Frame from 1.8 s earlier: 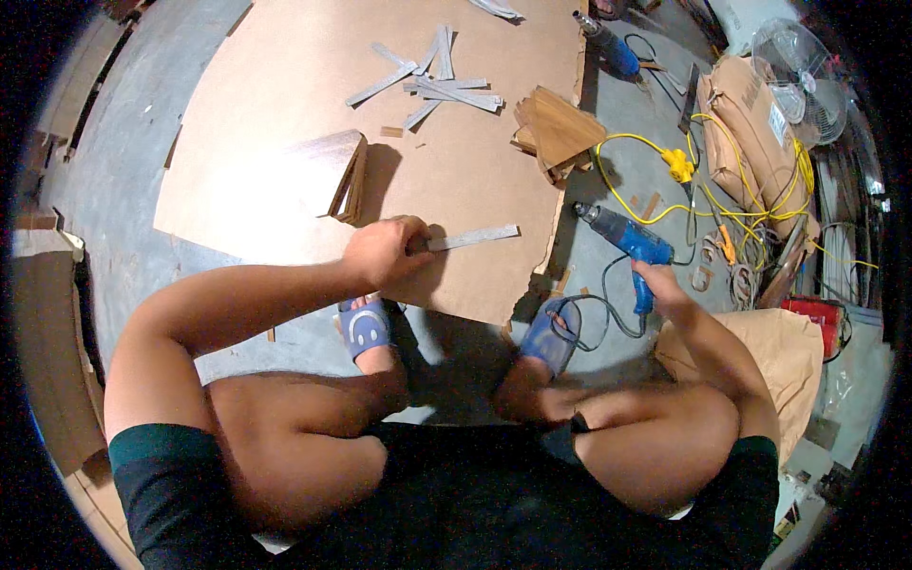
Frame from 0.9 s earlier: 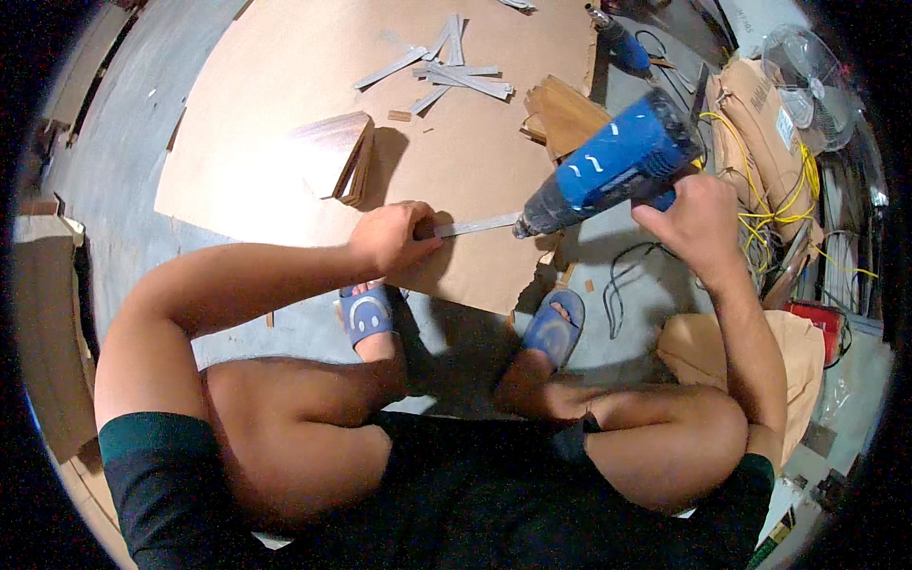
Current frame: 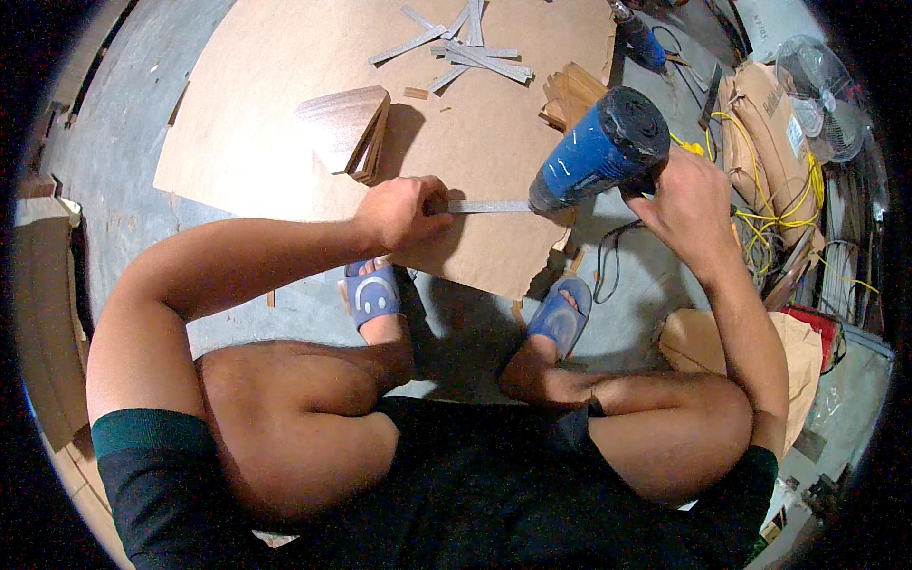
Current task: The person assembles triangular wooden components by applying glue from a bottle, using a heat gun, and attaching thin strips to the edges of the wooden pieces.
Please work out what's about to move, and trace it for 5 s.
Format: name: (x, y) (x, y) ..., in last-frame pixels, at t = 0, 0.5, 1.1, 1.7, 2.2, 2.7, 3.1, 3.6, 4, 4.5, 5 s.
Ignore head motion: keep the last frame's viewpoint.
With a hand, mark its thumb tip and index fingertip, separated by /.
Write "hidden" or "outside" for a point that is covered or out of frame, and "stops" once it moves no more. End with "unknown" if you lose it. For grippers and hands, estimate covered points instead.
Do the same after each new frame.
blue heat gun: (603, 151) (591, 148) (558, 147) (538, 143) (510, 140) (515, 141) (550, 147) (598, 155) (593, 151) (525, 135) (701, 216)
triangular wooden piece: (345, 128) (345, 128) (345, 128) (345, 128) (345, 128) (345, 128) (348, 121) (351, 114) (337, 121) (357, 55) (407, 75)
left hand: (445, 221)/(436, 206) (444, 218)/(438, 202) (454, 218)/(440, 201) (440, 224)/(427, 213) (411, 310)/(402, 289) (411, 286)/(406, 267) (400, 123)/(405, 89) (368, 140)/(326, 92) (358, 132)/(324, 86) (370, 58)/(334, 44) (403, 69)/(402, 77)
right hand: (637, 194)/(651, 166) (632, 191)/(643, 163) (602, 186)/(611, 150) (582, 181)/(598, 153) (556, 173)/(574, 147) (561, 175)/(578, 148) (592, 188)/(608, 163) (626, 204)/(647, 178) (626, 199)/(647, 182) (565, 184)/(592, 167) (694, 246)/(699, 252)

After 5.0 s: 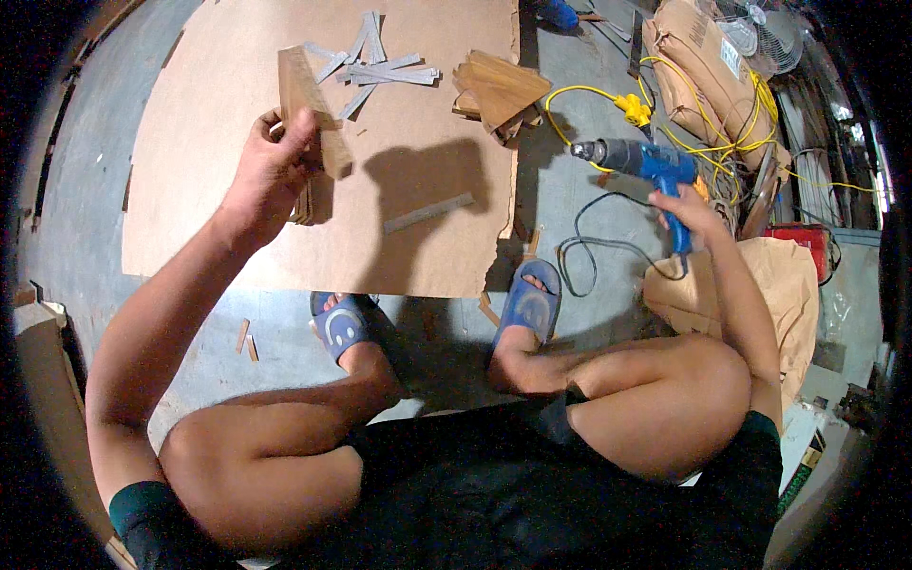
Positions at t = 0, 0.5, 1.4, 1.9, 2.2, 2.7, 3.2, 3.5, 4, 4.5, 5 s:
blue heat gun: (651, 164) (605, 196) (620, 198) stops
triangular wooden piece: (311, 111) (403, 147) (427, 181) (420, 188) (421, 189) (421, 192) (428, 191) (438, 187) (450, 183) stops
left hand: (301, 108)/(308, 114) (381, 141)/(364, 119) (429, 199)/(413, 173) (423, 205)/(403, 183) (423, 206)/(405, 185) (421, 207)/(405, 188) (428, 206)/(412, 184) (434, 205)/(424, 178) (445, 200)/(432, 179) (442, 200)/(438, 175) (447, 205)/(438, 177)
right hand: (651, 196)/(658, 201) (600, 218)/(609, 230) (460, 193)/(448, 167) (454, 198)/(442, 177) (455, 200)/(441, 178) (454, 201)/(441, 182) (461, 201)/(455, 182) (471, 199)/(461, 181) (478, 196)/(483, 185) (482, 194)/(491, 186) (482, 199)/(489, 190)

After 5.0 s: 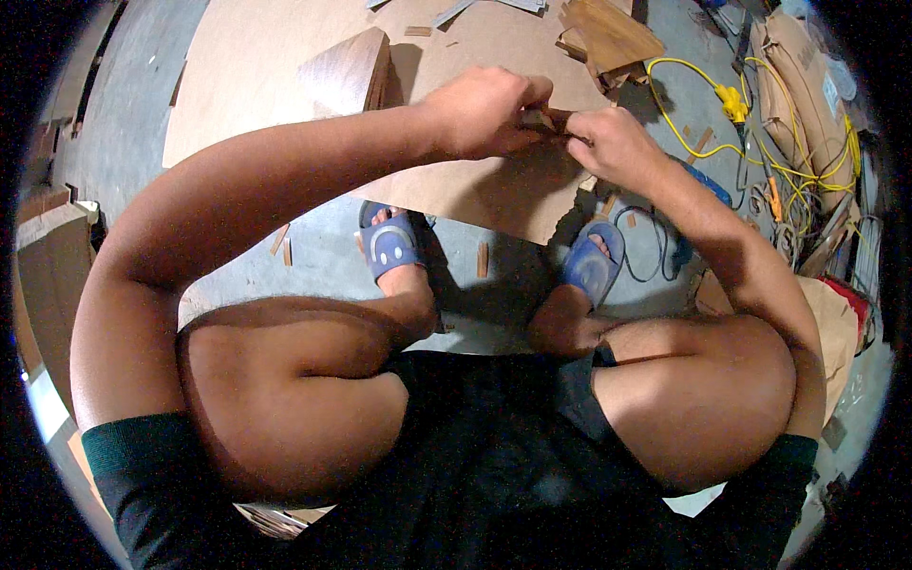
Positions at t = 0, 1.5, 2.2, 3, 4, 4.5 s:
triangular wooden piece: (549, 123) (536, 112) (612, 121) (709, 266) (706, 181) (695, 138)
left hand: (537, 139)/(532, 108) (530, 132)/(512, 109) (632, 112)/(602, 76) (698, 265)/(699, 176) (753, 237)/(727, 94) (752, 189)/(717, 48)
right hand: (572, 144)/(580, 137) (570, 115)/(559, 86) unknown

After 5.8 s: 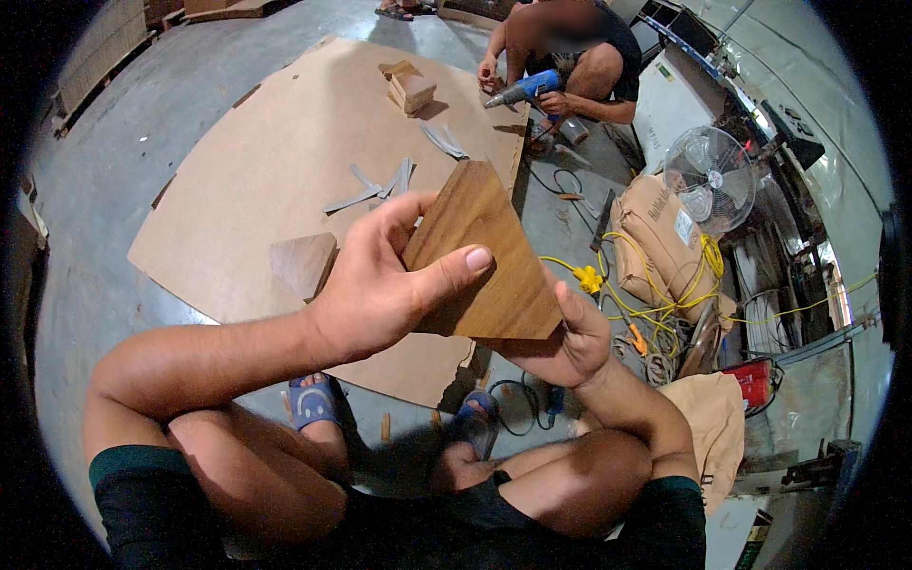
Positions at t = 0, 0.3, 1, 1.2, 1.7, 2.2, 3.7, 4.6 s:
triangular wooden piece: (482, 256) (463, 245) (468, 241) (465, 234) (461, 237) (459, 247) (503, 325) (501, 345)
left hand: (489, 250)/(474, 216) (472, 242)/(453, 208) (478, 228)/(455, 208) (475, 216)/(451, 204) (471, 225)/(448, 207) (464, 227)/(452, 227) (506, 327)/(500, 290) (502, 352)/(496, 322)
right hand: (569, 275)/(485, 247) (504, 333)/(528, 223) (510, 303)/(535, 231) (509, 289)/(534, 222) (506, 293)/(528, 226) (501, 300)/(526, 233) (538, 252)/(470, 257) (538, 230)/(503, 285)

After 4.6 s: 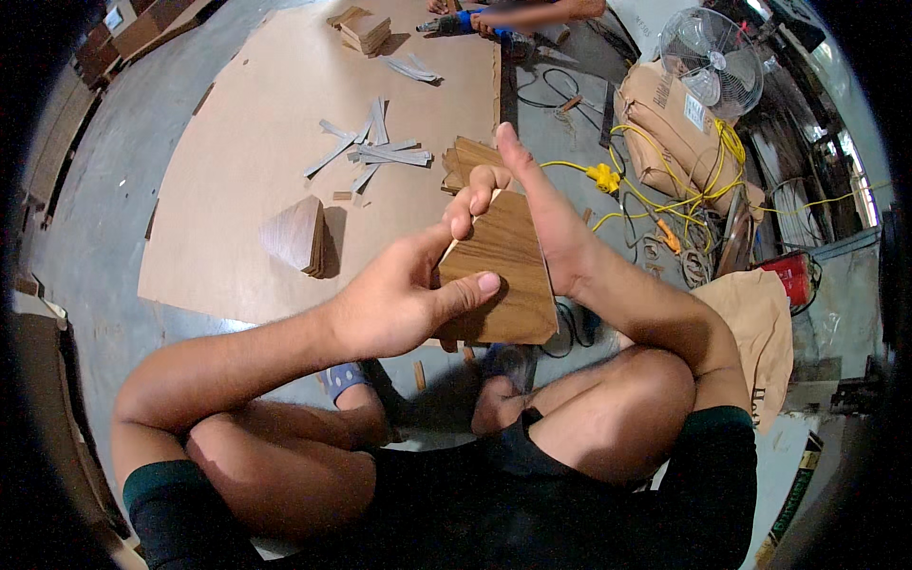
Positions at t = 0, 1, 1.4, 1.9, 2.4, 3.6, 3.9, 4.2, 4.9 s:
triangular wooden piece: (499, 274) (477, 241) (464, 231) (479, 268) (492, 285) (466, 302) (479, 298) (474, 269) (479, 311)
left hand: (499, 284)/(492, 247) (477, 236)/(474, 227) (448, 219)/(457, 214) (481, 264)/(483, 215) (490, 284)/(484, 205) (457, 313)/(464, 263) (471, 315)/(471, 267) (469, 286)/(453, 266) (472, 332)/(467, 302)
right hand: (513, 131)/(486, 204) (523, 146)/(439, 155) (513, 155)/(425, 171) (567, 262)/(432, 194) (526, 169)/(444, 221) (478, 147)/(451, 247) (499, 144)/(473, 243) (519, 159)/(462, 201) (504, 153)/(433, 186)

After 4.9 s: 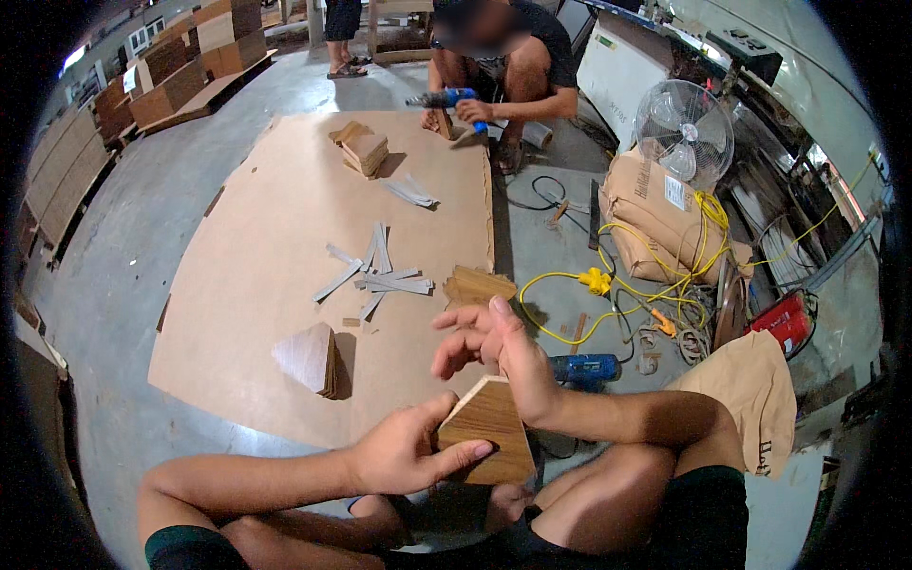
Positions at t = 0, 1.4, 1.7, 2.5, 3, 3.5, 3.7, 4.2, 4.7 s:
triangular wooden piece: (487, 433) (412, 384) (406, 380) (381, 358) (275, 223) (335, 214) (341, 210) (345, 218) (347, 220)
bunch of wood-grain edge strips: hidden hidden hidden (381, 284) (368, 245) (370, 236) (370, 238) (361, 231) (369, 230)
left hand: (483, 450)/(476, 424) (418, 392)/(416, 391) (426, 399)/(422, 385) (401, 362)/(399, 358) (320, 241)/(318, 233) (373, 233)/(346, 215) (375, 233)/(355, 215) (367, 244)/(351, 218) (367, 250)/(346, 223)
right hand: (502, 297)/(441, 326) (477, 309)/(479, 257) (430, 288)/(432, 266) (410, 288)/(410, 283) (382, 260)/(389, 259) (376, 257)/(386, 253) (382, 254)/(389, 254) (392, 254)/(401, 249) (391, 275)/(387, 272)

